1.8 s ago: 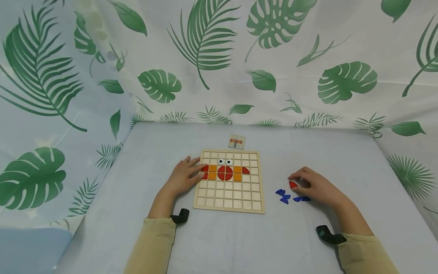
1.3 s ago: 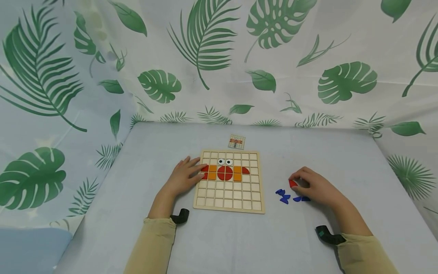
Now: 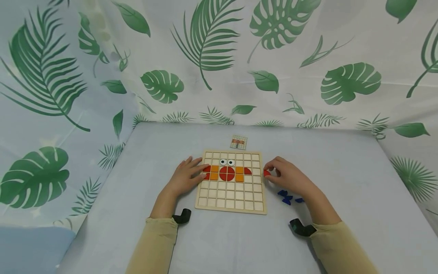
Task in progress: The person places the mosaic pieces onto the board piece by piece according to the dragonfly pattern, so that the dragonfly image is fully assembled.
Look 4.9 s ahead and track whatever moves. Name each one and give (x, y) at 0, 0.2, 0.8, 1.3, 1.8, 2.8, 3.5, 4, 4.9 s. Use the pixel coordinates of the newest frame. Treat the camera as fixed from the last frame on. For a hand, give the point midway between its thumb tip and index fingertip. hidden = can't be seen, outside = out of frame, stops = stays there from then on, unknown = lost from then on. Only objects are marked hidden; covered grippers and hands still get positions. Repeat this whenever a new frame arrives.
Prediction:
red quarter-circle piece: (267, 173) (259, 172) (248, 177) stops
blue semicircle piece: (308, 200) (308, 200) (308, 200) (308, 200) (308, 200) (308, 200) (307, 199) (304, 194) (302, 192)
right hand: (271, 174) (265, 174) (253, 178) (252, 178) (252, 178) (299, 183) (312, 198) (311, 188) (310, 192)

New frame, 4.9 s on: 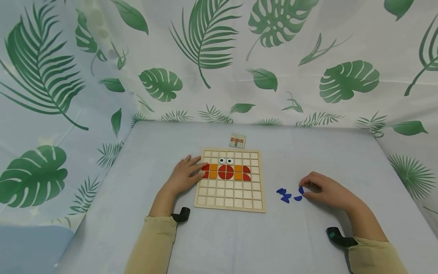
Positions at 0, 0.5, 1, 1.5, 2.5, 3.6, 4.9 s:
blue semicircle piece: (301, 190) (301, 187) (291, 178) (261, 173) (226, 177) (223, 183) (223, 184)
right hand: (308, 190) (308, 187) (297, 179) (269, 173) (234, 179) (230, 184) (230, 184)

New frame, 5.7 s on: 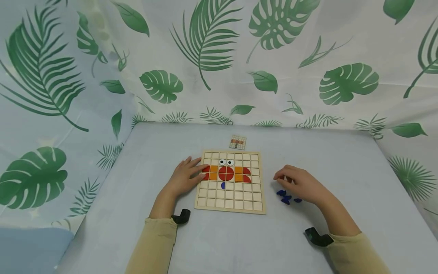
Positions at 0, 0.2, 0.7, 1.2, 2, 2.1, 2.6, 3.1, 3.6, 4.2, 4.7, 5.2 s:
blue semicircle piece: (298, 200) (298, 200) (298, 200) (297, 198) (297, 195) (297, 195) (298, 194) (297, 194) (297, 193) (291, 186) (267, 178) (245, 178)
right hand: (282, 181) (293, 185) (304, 196) (303, 193) (302, 195) (302, 195) (303, 195) (302, 194) (302, 194) (297, 188) (272, 180) (251, 179)

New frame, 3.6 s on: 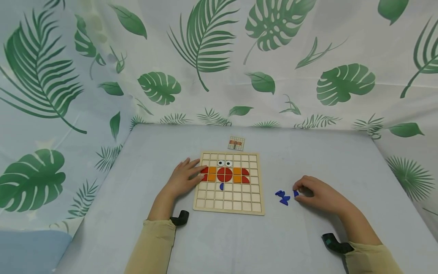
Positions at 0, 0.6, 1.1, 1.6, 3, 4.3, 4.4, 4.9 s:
blue semicircle piece: (296, 193) (289, 186) (265, 179) (244, 178) (226, 185) stops
right hand: (301, 194) (295, 188) (271, 180) (249, 180) (232, 186) (231, 185) (231, 185) (245, 178)

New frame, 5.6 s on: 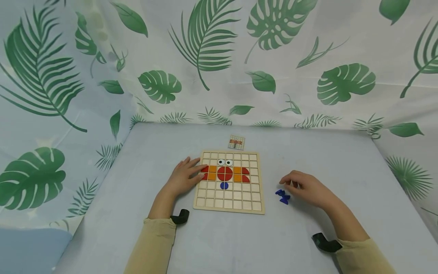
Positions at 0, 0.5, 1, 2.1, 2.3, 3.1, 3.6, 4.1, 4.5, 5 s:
blue semicircle piece: (278, 192) (278, 192) (278, 189) (276, 189) (276, 189) (267, 184) (248, 181) (227, 186) (221, 194) (222, 193)
right hand: (289, 185) (288, 191) (283, 190) (282, 190) (282, 190) (274, 186) (255, 183) (234, 189) (227, 195) (228, 195)

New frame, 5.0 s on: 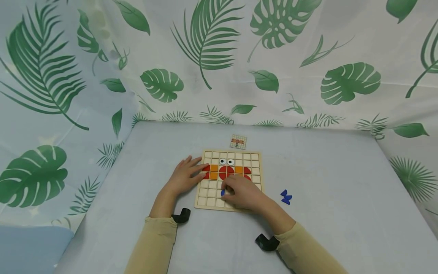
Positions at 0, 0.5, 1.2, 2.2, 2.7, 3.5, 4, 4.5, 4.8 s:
blue semicircle piece: (284, 193) (284, 193) (284, 193) (284, 193) (280, 191) (280, 188) (281, 187) (274, 183) (265, 182)
right hand: (229, 194) (228, 195) (252, 185) (295, 193) (289, 191) (287, 190) (287, 188) (280, 185) (270, 184)

